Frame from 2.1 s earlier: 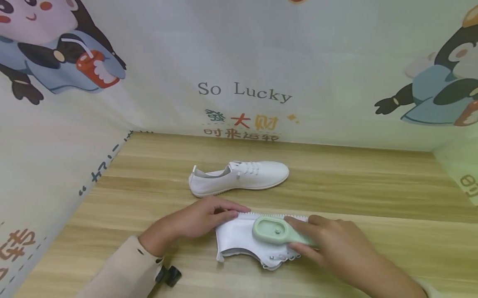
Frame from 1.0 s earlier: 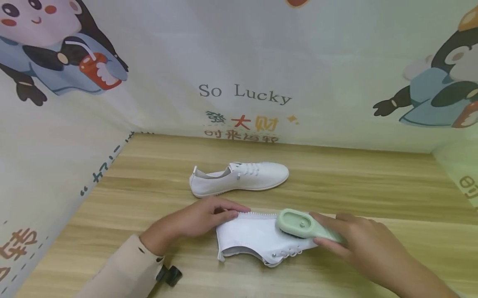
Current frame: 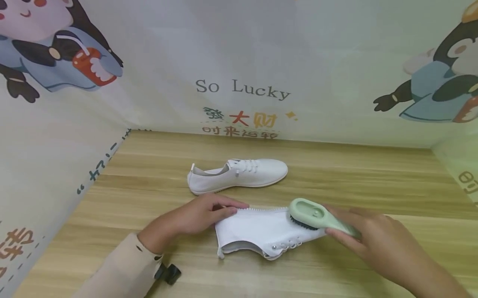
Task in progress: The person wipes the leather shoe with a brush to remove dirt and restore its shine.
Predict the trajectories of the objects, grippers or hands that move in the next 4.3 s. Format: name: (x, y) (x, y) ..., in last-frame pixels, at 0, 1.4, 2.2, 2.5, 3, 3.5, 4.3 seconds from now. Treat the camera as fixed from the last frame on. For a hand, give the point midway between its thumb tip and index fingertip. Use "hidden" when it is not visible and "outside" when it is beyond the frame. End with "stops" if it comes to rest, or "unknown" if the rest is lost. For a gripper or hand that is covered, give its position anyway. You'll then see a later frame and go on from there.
light green shoe brush: (321, 219) (287, 231) (299, 231) (309, 229) (300, 232) (284, 235) (285, 235)
right hand: (312, 215) (279, 226) (291, 224) (299, 224) (292, 226) (276, 231) (277, 229)

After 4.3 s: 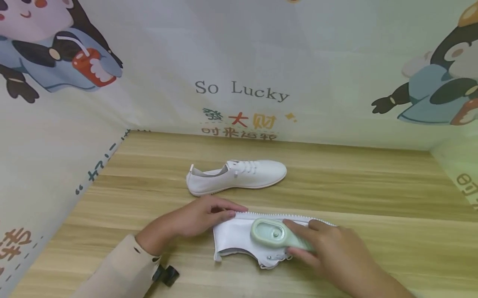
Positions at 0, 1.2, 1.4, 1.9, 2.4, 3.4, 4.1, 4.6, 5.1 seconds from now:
light green shoe brush: (283, 236) (319, 227) (310, 229) (298, 229) (285, 233) (309, 230) (292, 243) (292, 235) (293, 232)
right hand: (275, 230) (311, 224) (302, 224) (292, 223) (280, 229) (305, 225) (286, 235) (288, 230) (289, 228)

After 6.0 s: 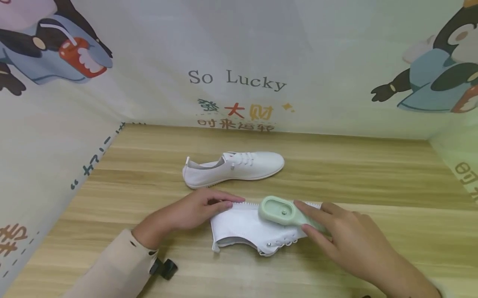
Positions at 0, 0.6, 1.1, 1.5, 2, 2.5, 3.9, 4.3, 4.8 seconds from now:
white leather shoe: (264, 226) (264, 226) (263, 226) (263, 226) (263, 223) (263, 222) (271, 212) (286, 202) (300, 191)
light green shoe brush: (292, 214) (293, 212) (292, 215) (294, 213) (298, 207) (305, 202) (318, 192) (309, 207) (295, 237)
left hand: (232, 199) (232, 198) (232, 198) (232, 199) (232, 198) (233, 196) (231, 201) (246, 200) (254, 198)
right hand: (287, 211) (288, 208) (287, 211) (290, 210) (295, 206) (300, 201) (309, 193) (304, 205) (291, 229)

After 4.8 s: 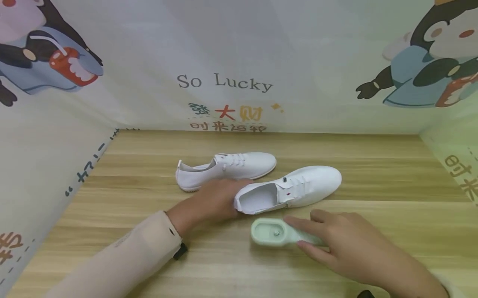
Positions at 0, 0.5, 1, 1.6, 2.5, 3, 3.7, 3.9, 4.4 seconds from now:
white leather shoe: (289, 190) (302, 177) (320, 167) (343, 157) (336, 156) stops
light green shoe brush: (285, 234) (285, 243) (288, 241) (293, 238) (300, 223) (298, 224) (296, 223) stops
left hand: (247, 198) (261, 193) (281, 184) (299, 172) (286, 159) (224, 162) (188, 162) (192, 177) (198, 185)
right hand: (281, 227) (280, 233) (283, 233) (286, 229) (293, 217) (292, 216) stops

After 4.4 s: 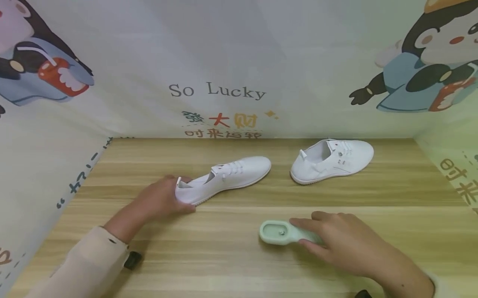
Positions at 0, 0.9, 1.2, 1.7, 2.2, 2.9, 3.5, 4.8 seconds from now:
white leather shoe: (223, 178) (235, 213) (242, 224) (255, 230) (267, 227) (270, 222) stops
light green shoe brush: (291, 233) (283, 231) (280, 238) (277, 241) (280, 233) (280, 222) (257, 223) (274, 223)
left hand: (193, 193) (196, 216) (201, 225) (211, 232) (223, 210) (229, 218) (228, 220) (227, 222)
right hand: (285, 226) (278, 226) (275, 230) (273, 231) (277, 226) (277, 218) (252, 219) (268, 217)

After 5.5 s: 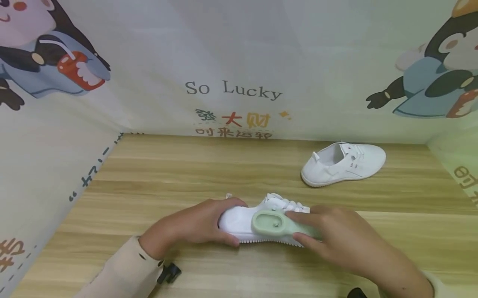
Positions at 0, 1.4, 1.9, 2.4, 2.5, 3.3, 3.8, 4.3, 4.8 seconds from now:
light green shoe brush: (285, 225) (291, 223) (279, 225) (267, 227) (267, 226) (290, 222) (283, 225) (266, 227) (270, 225)
right hand: (279, 219) (286, 217) (273, 220) (263, 223) (263, 223) (284, 217) (278, 219) (261, 223) (265, 221)

